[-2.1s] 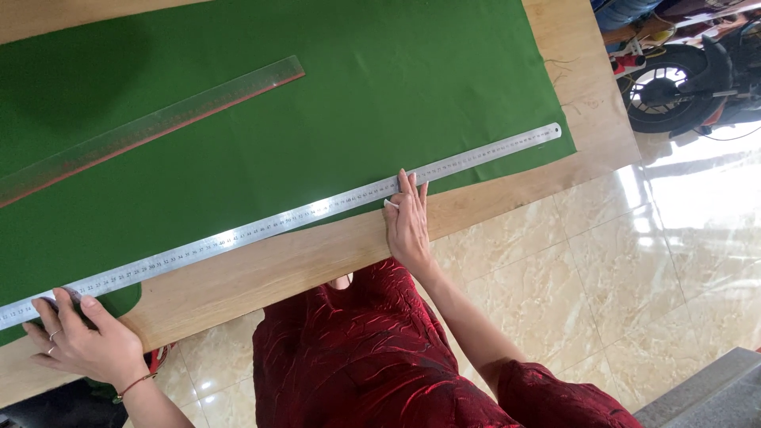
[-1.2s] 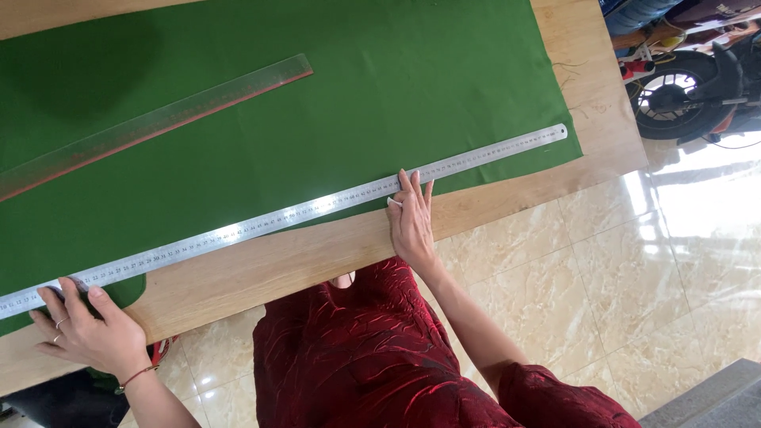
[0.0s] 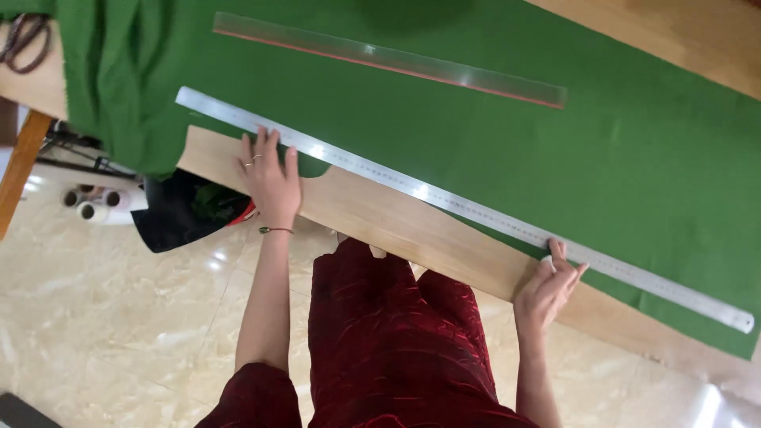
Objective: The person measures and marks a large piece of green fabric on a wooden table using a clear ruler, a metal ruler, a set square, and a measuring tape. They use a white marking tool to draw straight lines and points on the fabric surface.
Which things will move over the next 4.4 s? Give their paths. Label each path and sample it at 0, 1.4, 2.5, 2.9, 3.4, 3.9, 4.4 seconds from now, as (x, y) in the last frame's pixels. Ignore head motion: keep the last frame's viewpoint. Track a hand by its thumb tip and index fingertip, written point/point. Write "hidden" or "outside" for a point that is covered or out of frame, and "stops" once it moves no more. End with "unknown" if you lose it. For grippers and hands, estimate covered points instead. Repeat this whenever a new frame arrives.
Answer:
long metal ruler: (458, 206) (384, 178) (450, 200) stops
white tailor's chalk: (548, 263) (532, 258) (268, 163) (248, 151) (221, 137) (190, 109) (175, 97)
left hand: (294, 148)/(278, 133) (284, 141)/(271, 128) (184, 115)/(186, 97) (185, 117)/(187, 98) (184, 103)/(190, 101) (182, 94)/(183, 96) (198, 90)/(199, 103)
right hand: (543, 261)/(544, 262) (531, 254)/(526, 257) (266, 166)/(267, 162) (245, 153)/(248, 152) (219, 139)/(218, 136) (193, 111)/(193, 114) (177, 97)/(179, 104)

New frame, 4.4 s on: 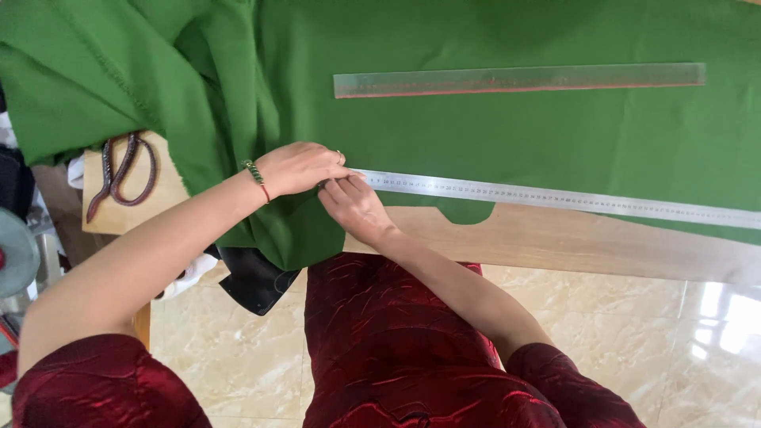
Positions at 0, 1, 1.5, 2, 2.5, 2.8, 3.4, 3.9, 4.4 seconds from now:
white tailor's chalk: (322, 185) (481, 205) (556, 212) (635, 220) (706, 229) (743, 235) hidden hidden outside
left hand: (331, 167)/(334, 179) (481, 188)/(492, 201) (520, 198)/(507, 205) (618, 203)/(624, 213) (609, 200)/(629, 214) (645, 214)/(641, 225) (705, 210)/(722, 220) outside outside
right hand: (327, 185)/(326, 191) (486, 208)/(479, 212) (636, 227)/(628, 228) (644, 217)/(636, 224) (732, 233)/(718, 232) outside/(750, 236) outside outside outside

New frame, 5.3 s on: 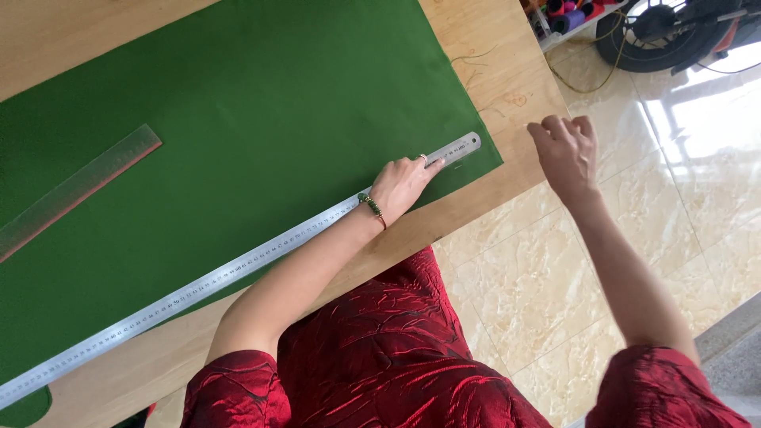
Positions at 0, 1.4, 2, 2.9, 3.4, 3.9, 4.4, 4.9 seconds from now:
long metal ruler: (167, 308) (101, 184) (69, 3) (64, 12) stops
clear triangular set square: hidden hidden outside outside outside outside outside (248, 186)
white tailor's chalk: hidden (207, 146) (105, 2) (236, 146) (219, 200) (186, 227) (239, 219) (494, 66)
left hand: (414, 171)/(439, 163) (140, 315)/(90, 305) (142, 331)/(113, 318) outside outside outside outside (295, 196)/(269, 208)
right hand: (541, 126)/(534, 130) (211, 150)/(214, 141) outside/(118, 3) (231, 151)/(243, 144) (217, 204)/(220, 196) (185, 234)/(190, 226) (244, 217)/(245, 208) (499, 63)/(494, 70)

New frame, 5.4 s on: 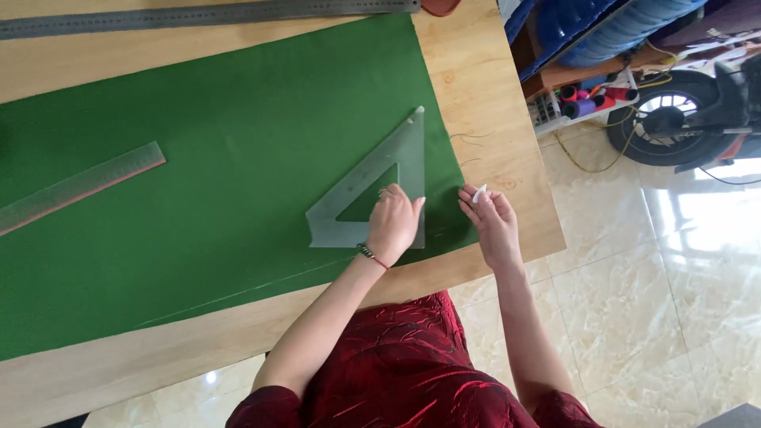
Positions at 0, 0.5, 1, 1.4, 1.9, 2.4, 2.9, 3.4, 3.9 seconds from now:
clear triangular set square: (383, 197) (395, 196) (405, 183) (403, 185) (403, 185) (403, 185) (403, 187) stops
white tailor's chalk: (479, 194) (453, 202) (459, 181) (453, 179) (453, 178) (485, 173) (472, 189) (455, 193) (456, 193)
left hand: (424, 198)/(398, 200) (368, 255)/(338, 202) (378, 246)/(351, 202) (372, 244)/(350, 206) (373, 244)/(351, 206) (373, 244)/(350, 207) (373, 245)/(349, 208) (361, 241)/(343, 211) (360, 242)/(343, 212)
right hand: (483, 194)/(480, 198) (458, 200)/(457, 202) (464, 180)/(463, 185) (458, 176)/(457, 179) (458, 176)/(458, 180) (490, 173)/(487, 175) (477, 186)/(476, 190) (460, 191)/(459, 194) (460, 189)/(460, 193)

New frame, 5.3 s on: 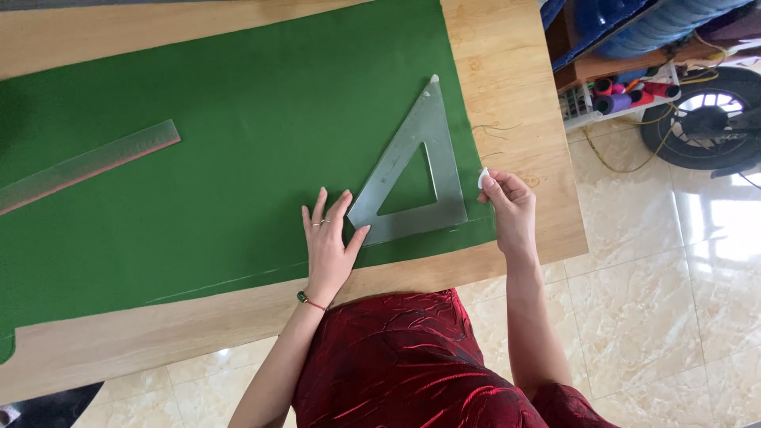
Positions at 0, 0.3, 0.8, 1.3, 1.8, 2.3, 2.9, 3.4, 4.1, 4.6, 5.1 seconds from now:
clear triangular set square: (413, 178) (415, 178) (415, 178) (415, 178) (415, 178) (415, 178) (415, 178) (412, 180) (392, 190) (158, 82) outside
white tailor's chalk: (483, 178) (494, 177) (492, 182) (488, 181) (457, 121) (442, 94) (481, 276) (410, 297) (404, 293) (311, 299) (294, 306)
left hand: (368, 225)/(351, 195) (366, 223)/(349, 194) (351, 214)/(334, 189) (360, 195)/(349, 176) (448, 183)/(439, 138) (448, 186)/(438, 134) (442, 179)/(438, 133) (368, 206)/(348, 203) (351, 212)/(354, 214) (148, 136)/(150, 113) outside
right hand: (485, 177)/(483, 173) (497, 177)/(496, 173) (495, 181)/(495, 179) (492, 180)/(490, 178) (458, 124)/(460, 113) (447, 97)/(443, 94) (483, 280)/(480, 275) (412, 299)/(411, 295) (400, 298)/(404, 294) (311, 303)/(317, 300) (294, 311)/(298, 310)

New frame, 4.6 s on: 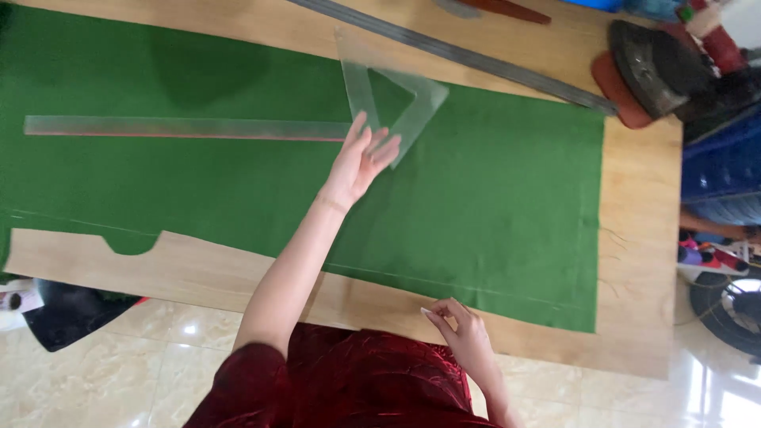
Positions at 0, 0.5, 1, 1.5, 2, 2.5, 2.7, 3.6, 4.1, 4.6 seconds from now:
clear ruler with red edge: (204, 128) (204, 128) (204, 128) (205, 124) (498, 103) (552, 245) (555, 243) (561, 238) (560, 244) (562, 246)
clear triangular set square: (385, 95) outside (371, 5) stops
white tailor's chalk: (426, 313) (398, 313) (390, 306) (425, 324) (554, 352) (542, 360) (546, 356) (554, 360) (588, 224) (587, 122)
left hand: (368, 130)/(363, 114) (377, 7)/(356, 11) (265, 150)/(247, 130) (258, 135)/(239, 124) (559, 16)/(548, 76) (557, 207)/(549, 187) (561, 212)/(571, 182) (569, 217)/(575, 181) (563, 223)/(567, 182) (567, 230)/(567, 171)
right hand: (427, 316)/(429, 316) (399, 318)/(399, 319) (389, 309)/(394, 310) (426, 325)/(429, 330) (556, 349)/(562, 352) (545, 363)/(540, 366) (547, 359)/(545, 364) (557, 360)/(556, 363) (588, 226)/(591, 224) (598, 128)/(592, 130)

